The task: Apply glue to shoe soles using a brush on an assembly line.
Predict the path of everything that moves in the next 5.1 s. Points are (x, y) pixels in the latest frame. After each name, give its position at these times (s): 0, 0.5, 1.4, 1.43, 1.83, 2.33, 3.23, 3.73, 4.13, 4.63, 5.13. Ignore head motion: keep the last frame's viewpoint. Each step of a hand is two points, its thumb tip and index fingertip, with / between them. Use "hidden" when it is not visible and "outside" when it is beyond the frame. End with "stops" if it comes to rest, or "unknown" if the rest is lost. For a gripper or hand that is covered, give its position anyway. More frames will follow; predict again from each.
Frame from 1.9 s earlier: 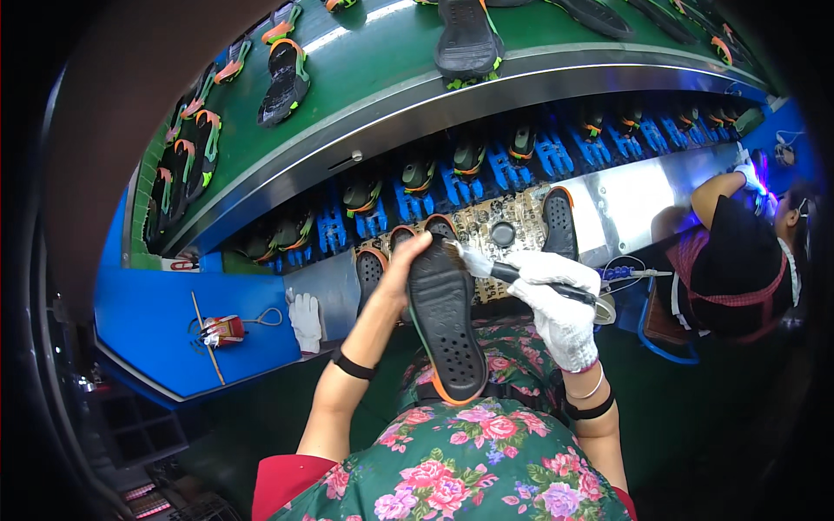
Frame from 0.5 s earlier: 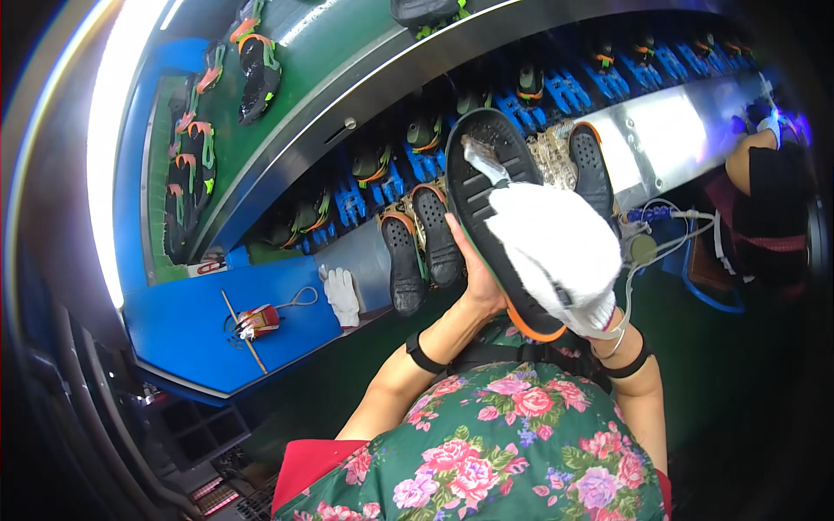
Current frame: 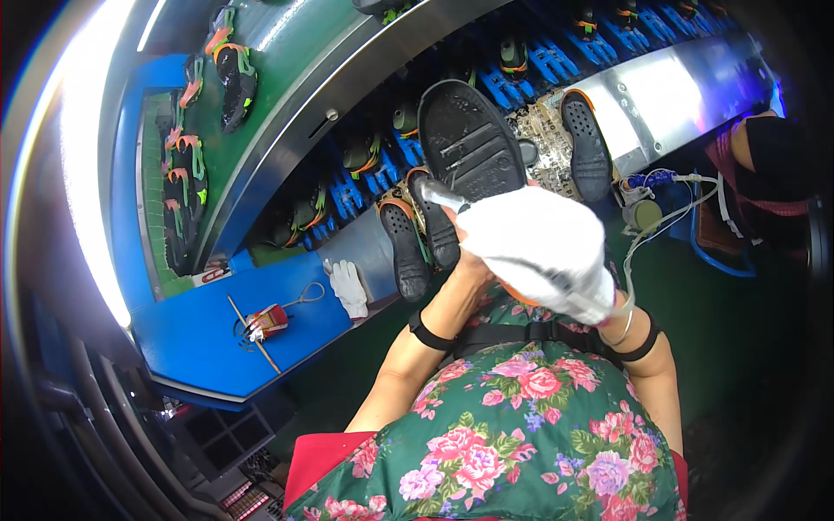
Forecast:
glue brush with black handle: (480, 215) (498, 208) (495, 249) (495, 246) (503, 235) (506, 244) (520, 239) (518, 237) (517, 251) (550, 213) (563, 192)
black shoe sole with orange heel rim: (482, 186) (468, 192) (431, 163) (430, 162) (415, 156) (416, 151) (436, 147) (478, 148) (530, 169) (516, 161) (523, 171)
left hand: (438, 212)/(514, 187) (406, 196)/(501, 179) (363, 186)/(456, 144) (363, 185)/(454, 144) (350, 184)/(447, 140) (342, 184)/(443, 123) (353, 169)/(460, 114) (380, 136)/(501, 114) (481, 127)/(530, 145) (473, 126)/(530, 147) (493, 175)/(528, 172)
right hand: (499, 251)/(477, 229) (507, 254)/(489, 240) (506, 280)/(488, 266) (509, 279)/(492, 262) (515, 260)/(503, 246) (519, 267)/(514, 257) (528, 262)/(525, 253) (530, 267)/(513, 259) (526, 285)/(511, 279) (561, 222)/(556, 210) (566, 208)/(562, 200)

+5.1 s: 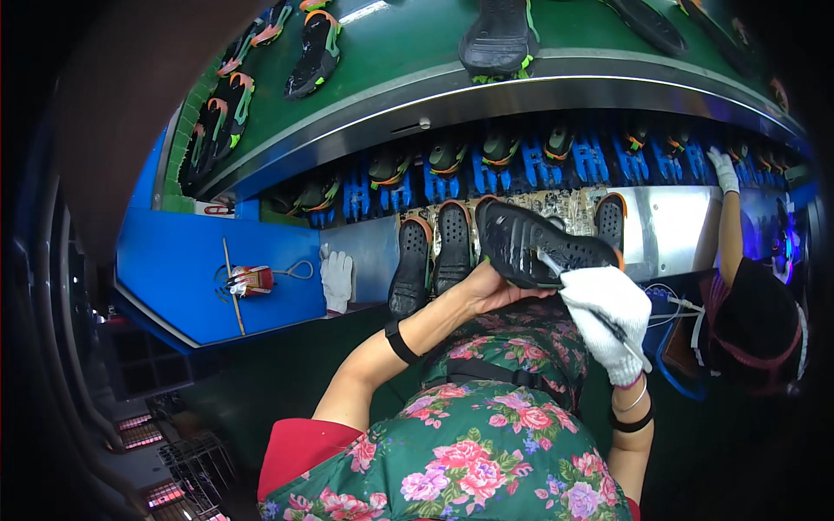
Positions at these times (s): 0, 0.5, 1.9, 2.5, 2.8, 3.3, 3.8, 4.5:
glue brush with black handle: (576, 287) (589, 254) (559, 259) (554, 283) (556, 288) (551, 315) (559, 304) (605, 275)
black shoe sole with orange heel rim: (545, 250) (544, 229) (545, 195) (533, 176) (531, 173) (542, 187) (583, 223) (578, 232)
left hand: (520, 243)/(548, 252) (507, 219)/(564, 234) (507, 192)/(583, 198) (494, 176)/(577, 176) (490, 175)/(576, 175) (482, 172)/(576, 177) (532, 203)/(568, 215) (538, 212)/(581, 231)
right hand: (572, 300)/(572, 294) (584, 283)/(586, 267) (562, 289)/(558, 278) (545, 314)/(545, 302) (545, 325)/(543, 311) (553, 340)/(556, 333) (556, 339)/(551, 328) (611, 287)/(610, 278)

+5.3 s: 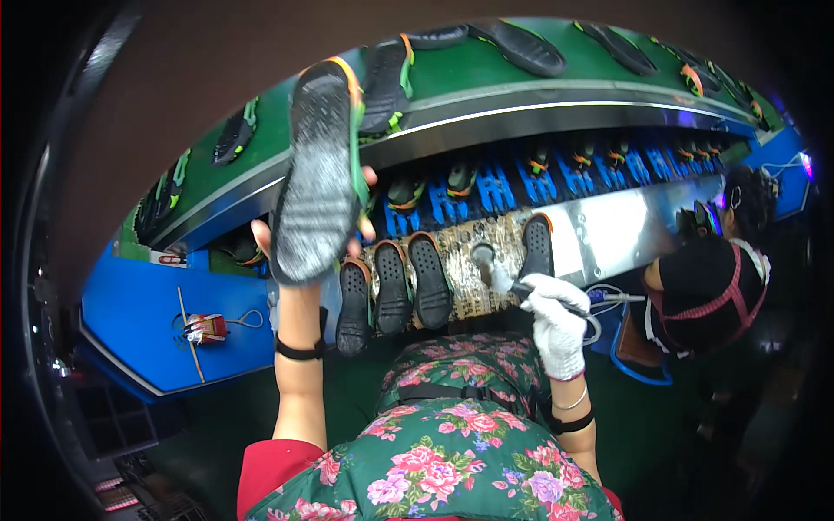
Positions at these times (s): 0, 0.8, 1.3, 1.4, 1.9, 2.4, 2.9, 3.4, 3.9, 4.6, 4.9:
glue brush with black handle: (524, 292) (492, 300) (498, 303) (501, 304) (503, 303) (501, 298) (533, 282) (493, 278) (502, 275) (500, 271) (501, 268)
black shoe sole with orange heel rim: (321, 172) (392, 110) hidden hidden hidden hidden hidden hidden hidden hidden hidden
black shoe sole with orange heel rim: (384, 86) hidden hidden hidden (410, 97) (528, 59) (364, 175) (454, 318) (472, 292) (490, 285) (482, 282)
left hand: (233, 230)/(342, 156) (404, 116)/(392, 87) (453, 91)/(441, 69) (457, 99)/(444, 77) (403, 122)/(413, 91) (523, 74)/(537, 59) (275, 135)/(265, 121) (423, 253)/(456, 265) (418, 262)/(480, 264) (435, 267)/(500, 269) (422, 266)/(488, 265)
right hand: (536, 305)/(539, 290) (492, 305)/(492, 290) (499, 308)/(498, 295) (502, 307)/(502, 295) (501, 306)/(501, 293) (502, 301)/(501, 288) (543, 284)/(545, 272) (507, 287)/(506, 266) (501, 286)/(502, 271) (494, 319)/(493, 290) (497, 311)/(497, 284)

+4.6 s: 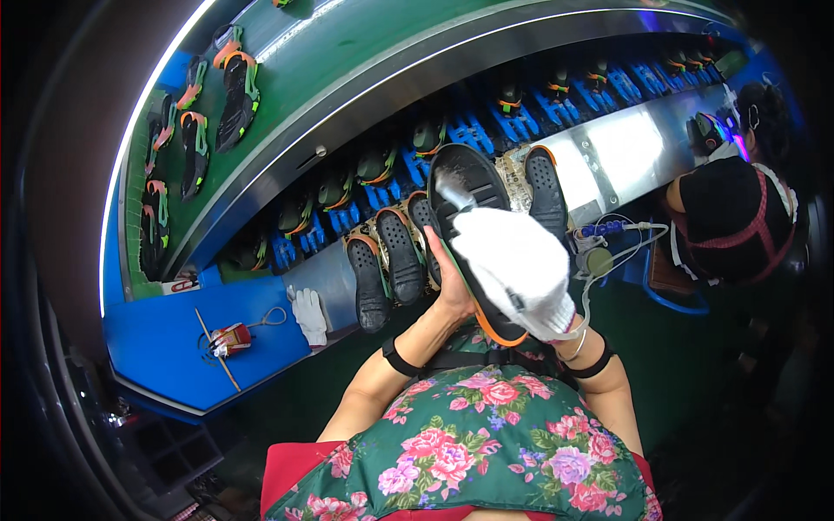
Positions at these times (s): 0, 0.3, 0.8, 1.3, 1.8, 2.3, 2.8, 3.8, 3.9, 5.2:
glue brush with black handle: (482, 224) (479, 222) (469, 243) (483, 222) (489, 242) (485, 263) (502, 262) (508, 261) (508, 263) (526, 272)
black shoe sole with orange heel rim: (476, 241) (467, 239) (453, 229) (468, 228) (461, 227) (455, 218) (445, 203) (447, 178) (447, 176) (460, 172)
left hand: (419, 231)/(493, 218) (411, 231)/(479, 216) (406, 223)/(470, 212) (410, 220)/(476, 206) (410, 214)/(485, 207) (397, 208)/(492, 214) (381, 200)/(471, 175) (364, 190)/(469, 157) (366, 188)/(472, 156) (375, 176)/(487, 143)
right hand: (487, 277)/(475, 247) (484, 270)/(476, 241) (483, 270)/(473, 253) (488, 266)/(479, 241) (500, 260)/(492, 246) (487, 296)/(473, 280) (509, 292)/(505, 281) (512, 293)/(509, 283) (509, 293)/(505, 284) (527, 298)/(530, 289)

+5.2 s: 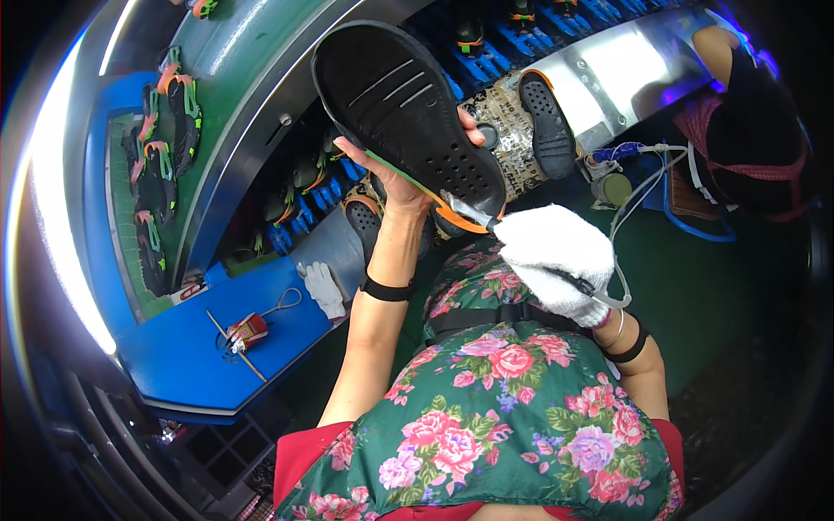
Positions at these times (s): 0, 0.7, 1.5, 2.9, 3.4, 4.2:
glue brush with black handle: (503, 233) (475, 267) (387, 321) (370, 278) (339, 233) (352, 236)
black shoe sole with orange heel rim: (410, 125) (396, 151) (403, 200) (371, 220) (391, 207) (360, 195)
left hand: (318, 154)/(435, 85) (320, 138)/(415, 115) (335, 153)/(425, 174) (331, 220)/(374, 206) (350, 213)/(416, 189) (326, 208)/(395, 169)
right hand: (509, 262)/(508, 254) (456, 279)/(454, 274) (402, 336)/(384, 333) (382, 292)/(361, 290) (372, 275)/(339, 265) (372, 272)/(345, 263)

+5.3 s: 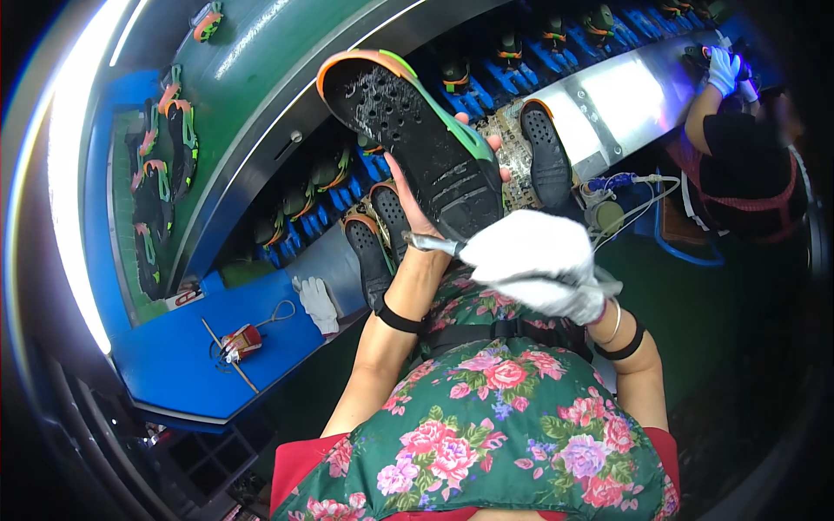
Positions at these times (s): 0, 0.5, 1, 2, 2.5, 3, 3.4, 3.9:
glue brush with black handle: (472, 253) (480, 258) (476, 283) (497, 241) (484, 277) (538, 209) (498, 216) (506, 220)
black shoe sole with orange heel rim: (417, 143) (419, 143) (470, 143) (469, 155) (453, 172) (296, 150) hidden hidden
left hand: (378, 148)/(459, 112) (366, 148)/(456, 110) (402, 143)/(491, 127) (420, 149)/(481, 143) (414, 167)/(472, 155) (236, 201)/(312, 111) (205, 171)/(238, 131) (224, 112)/(210, 112)
right hand: (489, 273)/(479, 268) (489, 285)/(480, 281) (494, 305)/(479, 297) (509, 252)/(505, 244) (492, 279)/(473, 281) (543, 219)/(541, 203) (502, 219)/(494, 205) (506, 223)/(498, 209)

